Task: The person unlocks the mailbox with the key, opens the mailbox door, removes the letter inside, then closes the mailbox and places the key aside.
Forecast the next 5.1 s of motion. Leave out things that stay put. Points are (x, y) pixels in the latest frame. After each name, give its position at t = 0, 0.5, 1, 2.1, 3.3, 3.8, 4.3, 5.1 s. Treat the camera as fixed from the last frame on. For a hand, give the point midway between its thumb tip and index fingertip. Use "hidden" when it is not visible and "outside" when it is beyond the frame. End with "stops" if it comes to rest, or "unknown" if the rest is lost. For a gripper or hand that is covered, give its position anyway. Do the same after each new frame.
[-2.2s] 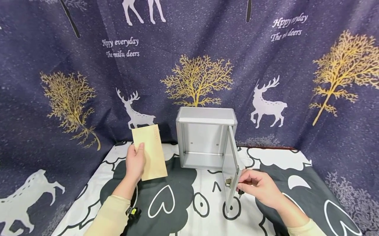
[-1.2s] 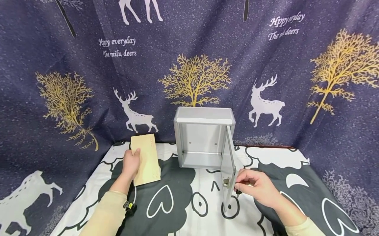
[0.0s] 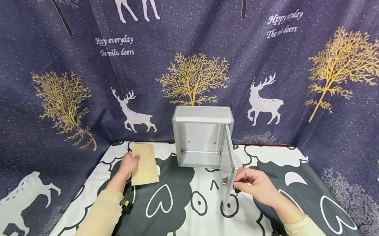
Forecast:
left hand: (133, 155) (129, 155) (130, 158) (143, 145) (171, 139) (175, 144) stops

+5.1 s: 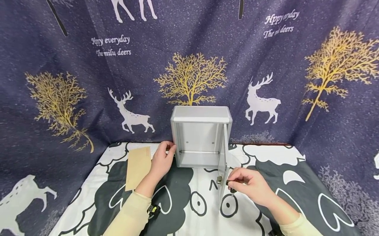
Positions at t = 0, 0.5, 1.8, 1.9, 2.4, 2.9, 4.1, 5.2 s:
silver mailbox door with red characters: (223, 165) (220, 166) (207, 157) (206, 157) (204, 154) (202, 151) (201, 147) (200, 145)
bunch of black-headed keys: (232, 187) (226, 188) (203, 181) (202, 180) (194, 171) (190, 167) (185, 157) (185, 155)
right hand: (229, 185) (224, 184) (200, 176) (198, 175) (192, 170) (189, 166) (184, 156) (183, 152)

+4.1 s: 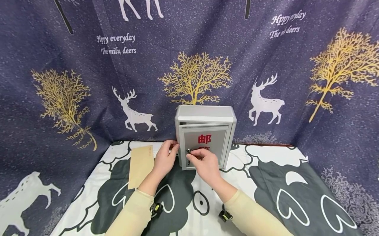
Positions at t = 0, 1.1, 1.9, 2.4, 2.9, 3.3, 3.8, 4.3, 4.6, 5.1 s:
bunch of black-headed keys: (189, 156) (188, 154) (189, 151) (188, 150) hidden hidden hidden hidden (190, 151) (190, 164)
right hand: (188, 156) (187, 151) (187, 152) (188, 152) (187, 153) (187, 153) (187, 153) (187, 155) (188, 159) (188, 165)

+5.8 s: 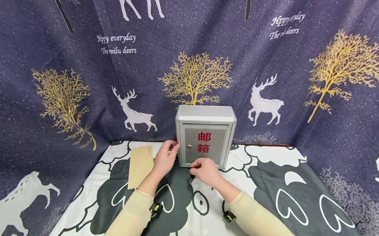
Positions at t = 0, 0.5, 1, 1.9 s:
bunch of black-headed keys: (192, 172) (196, 177) stops
right hand: (189, 170) (193, 177) (195, 179) (201, 178)

